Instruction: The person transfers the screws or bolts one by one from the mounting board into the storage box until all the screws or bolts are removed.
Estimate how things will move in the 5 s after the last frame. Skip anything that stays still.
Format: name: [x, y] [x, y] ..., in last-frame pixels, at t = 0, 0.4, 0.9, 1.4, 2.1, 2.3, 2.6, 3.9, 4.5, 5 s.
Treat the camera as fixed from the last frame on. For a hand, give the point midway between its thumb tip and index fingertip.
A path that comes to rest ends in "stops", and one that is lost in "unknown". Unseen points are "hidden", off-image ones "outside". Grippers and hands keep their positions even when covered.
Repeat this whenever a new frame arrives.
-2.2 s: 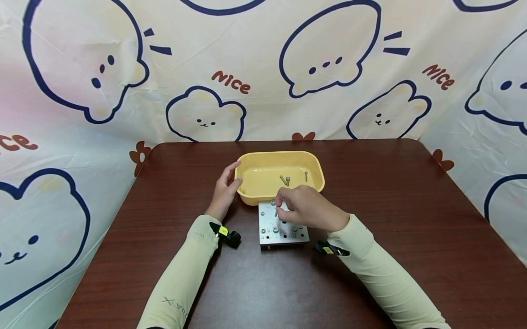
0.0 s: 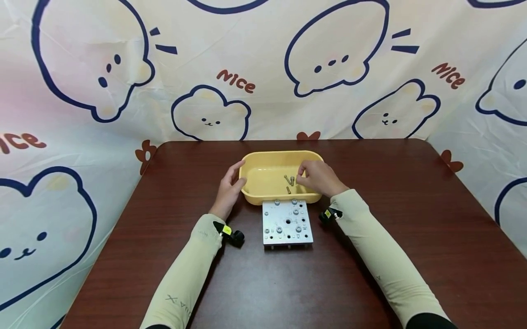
right hand: [295, 178] [295, 179] [294, 180] [295, 180] [294, 179] [294, 179] [293, 178] [278, 192] [263, 218] [262, 231]

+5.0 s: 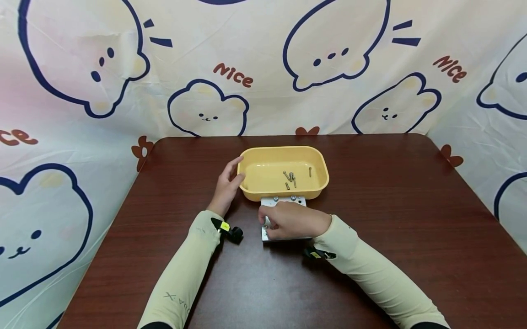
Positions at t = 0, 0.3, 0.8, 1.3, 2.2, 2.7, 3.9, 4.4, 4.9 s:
silver screw: [266, 227] [266, 226] [266, 226] [266, 226] [266, 226] [266, 226] [266, 224] [269, 217] [284, 193]
right hand: [260, 229] [260, 229] [261, 227] [261, 227] [260, 226] [260, 225] [262, 223] [265, 212] [282, 191]

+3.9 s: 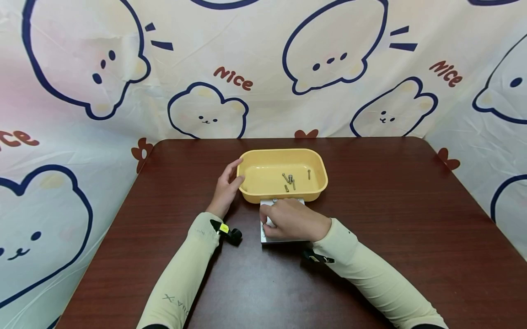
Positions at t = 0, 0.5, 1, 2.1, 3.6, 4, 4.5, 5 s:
silver screw: [265, 226] [269, 219] [283, 195] [301, 179] [297, 181] stops
right hand: [261, 225] [264, 214] [281, 193] [299, 176] [293, 178] stops

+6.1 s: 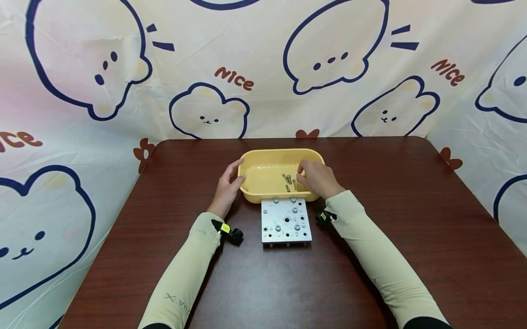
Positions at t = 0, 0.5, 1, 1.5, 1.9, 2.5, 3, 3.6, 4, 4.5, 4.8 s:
right hand: [294, 175] [292, 172] [289, 170] [274, 189] [267, 199] [261, 210] [259, 212] [260, 208] stops

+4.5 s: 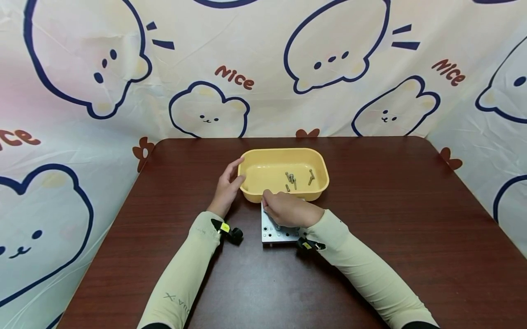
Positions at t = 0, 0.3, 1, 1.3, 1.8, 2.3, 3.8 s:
silver screw: [265, 208] [265, 207] [267, 203] [271, 196] [282, 185] [294, 178] [297, 183]
right hand: [260, 206] [259, 206] [262, 196] [269, 189] [279, 179] [292, 171] [296, 175]

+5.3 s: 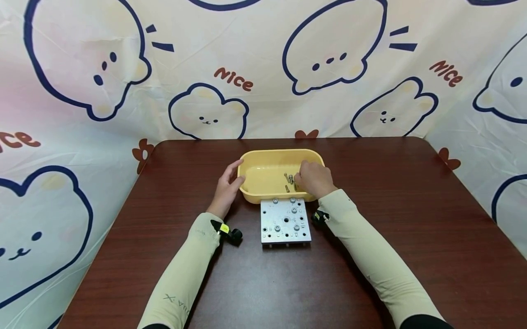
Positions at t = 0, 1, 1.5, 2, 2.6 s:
right hand: [297, 175] [295, 170] [301, 169] [315, 178] [315, 176]

